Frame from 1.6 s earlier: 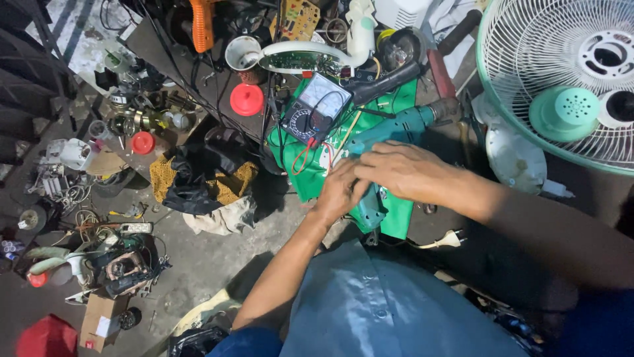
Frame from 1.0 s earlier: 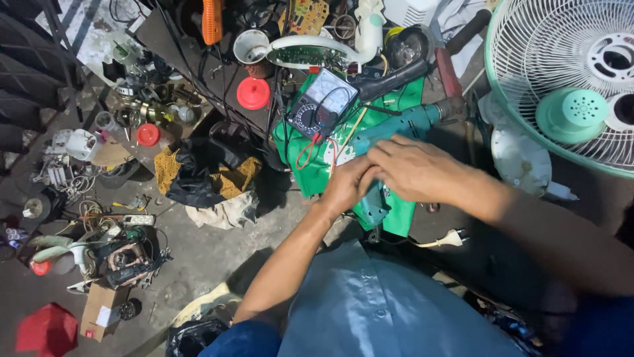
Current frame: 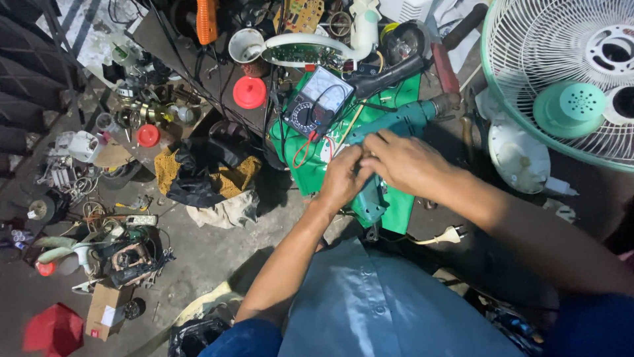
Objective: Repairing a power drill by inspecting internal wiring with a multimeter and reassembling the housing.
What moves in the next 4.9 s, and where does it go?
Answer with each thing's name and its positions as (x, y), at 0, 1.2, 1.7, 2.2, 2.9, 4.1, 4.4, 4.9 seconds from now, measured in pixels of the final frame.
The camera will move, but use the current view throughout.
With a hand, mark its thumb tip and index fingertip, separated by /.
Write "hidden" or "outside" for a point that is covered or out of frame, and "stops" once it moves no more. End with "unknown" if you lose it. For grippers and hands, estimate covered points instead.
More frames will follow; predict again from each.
teal power drill: (391, 127) (389, 143) (392, 142) (382, 140) stops
silver screwdriver: hidden (428, 147) (463, 156) (445, 160) stops
small black round drill part: hidden (351, 188) (345, 175) (276, 134) (276, 143) (276, 175) (277, 175) hidden
left hand: (375, 164)/(369, 161) (378, 191)/(364, 188) (364, 178)/(346, 169) (290, 130)/(276, 130) (286, 146)/(277, 137) (297, 174)/(285, 167) (286, 175)/(285, 165) (283, 164)/(286, 161)
right hand: (372, 166)/(367, 150) (432, 152)/(427, 136) (467, 136)/(474, 123) (371, 142)/(370, 137) (344, 131)/(344, 123) (330, 145)/(341, 122) (304, 176)/(298, 170) (298, 168)/(292, 164)

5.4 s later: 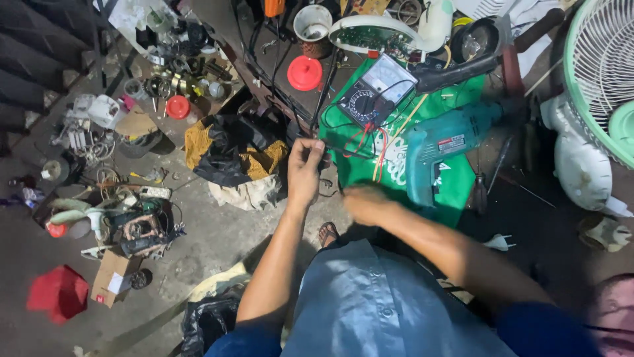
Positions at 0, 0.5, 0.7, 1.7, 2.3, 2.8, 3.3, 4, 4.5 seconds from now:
red test probe with lead: (380, 159) (380, 159) (383, 180) (366, 149) (365, 152) (365, 161) (368, 160) (372, 157) (373, 158)
black test probe with lead: (339, 150) (334, 165) (330, 164) (354, 169) (360, 171) (365, 169) (372, 171) (377, 172) (378, 172)
left hand: (320, 144)/(321, 146) (315, 161)/(315, 165) (309, 160)/(308, 161) (347, 166)/(346, 165) (348, 164)/(348, 164) (345, 160)/(344, 161) (349, 162)/(349, 164) (353, 161)/(352, 162) (354, 161)/(353, 163)
right hand: (356, 208)/(350, 204) (347, 193)/(354, 198) (350, 214)/(354, 219) (408, 164)/(402, 162) (410, 173)/(407, 170) (409, 183)/(439, 167) (400, 180)/(433, 175) stops

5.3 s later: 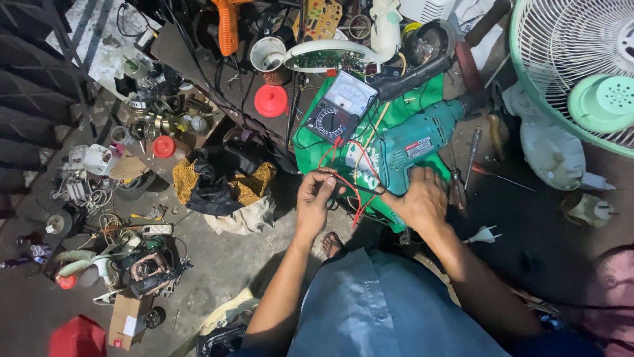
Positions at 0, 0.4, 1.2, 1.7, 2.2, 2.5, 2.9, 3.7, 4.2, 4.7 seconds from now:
silver screwdriver: (472, 157) (469, 153) (424, 149) (418, 151) (414, 152) (409, 158) (406, 155) hidden hidden hidden
right hand: (382, 189)/(414, 177) (458, 157)/(470, 152) (427, 154)/(440, 127) (422, 153)/(433, 126) (406, 162)/(416, 143) (410, 162)/(410, 151) (409, 163)/(411, 150) (409, 166)/(406, 157) (407, 166)/(409, 150) (404, 165)/(407, 149)

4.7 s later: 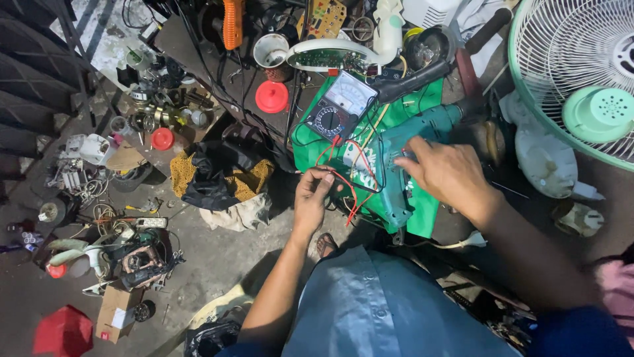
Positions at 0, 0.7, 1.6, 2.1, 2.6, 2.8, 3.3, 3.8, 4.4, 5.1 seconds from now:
silver screwdriver: hidden hidden hidden hidden hidden hidden (420, 154) (457, 150) (476, 164) (502, 172)
right hand: (404, 165)/(409, 150) (404, 170)/(406, 158) (406, 174)/(403, 157) (406, 163)/(404, 155) (408, 166)/(404, 154) (412, 168)/(402, 155) (422, 164)/(416, 151) (446, 153)/(452, 144) (482, 174)/(488, 169) (378, 191)/(405, 183)

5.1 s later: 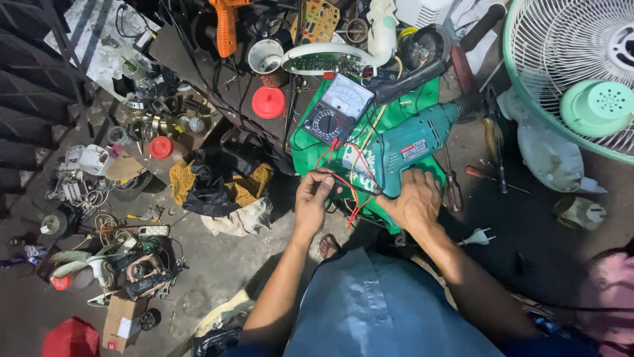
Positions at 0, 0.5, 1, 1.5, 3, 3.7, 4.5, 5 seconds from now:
red test probe with lead: (341, 179) (341, 179) (341, 180) (341, 179) (340, 180) (341, 180) (342, 180) (330, 134)
black test probe with lead: (358, 188) (357, 188) (357, 189) (356, 189) (357, 189) (357, 189) (358, 189) (318, 125)
left hand: (330, 178)/(330, 181) (330, 177)/(330, 180) (330, 179)/(330, 181) (331, 178)/(330, 180) (330, 177)/(330, 180) (330, 176)/(330, 179) (330, 178)/(330, 181) (319, 124)/(317, 129)
right hand: (376, 192)/(403, 182) (376, 191)/(407, 178) (370, 188)/(404, 179) (370, 188)/(403, 179) (372, 188)/(405, 180) (372, 188)/(403, 180) (376, 189)/(404, 180) (419, 182)/(428, 176)

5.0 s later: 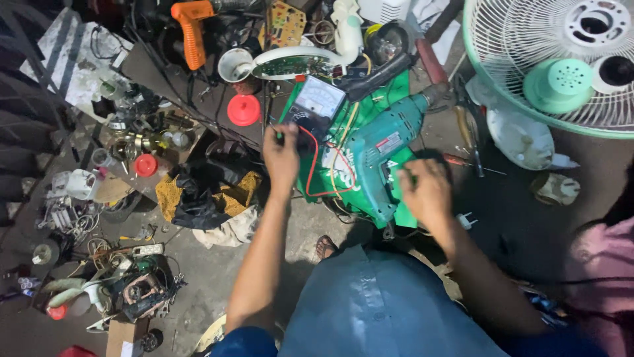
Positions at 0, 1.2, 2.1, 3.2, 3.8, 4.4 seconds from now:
silver screwdriver: (475, 157) (496, 162) (410, 180) (409, 182) (389, 171) hidden
red test probe with lead: (309, 137) (334, 164) stops
left hand: (294, 128)/(293, 133) (381, 184)/(362, 173) stops
right hand: (400, 176)/(409, 169) (499, 183)/(503, 167) (412, 186)/(412, 179) (422, 193)/(417, 184) (393, 183)/(373, 172) (383, 176)/(378, 170)

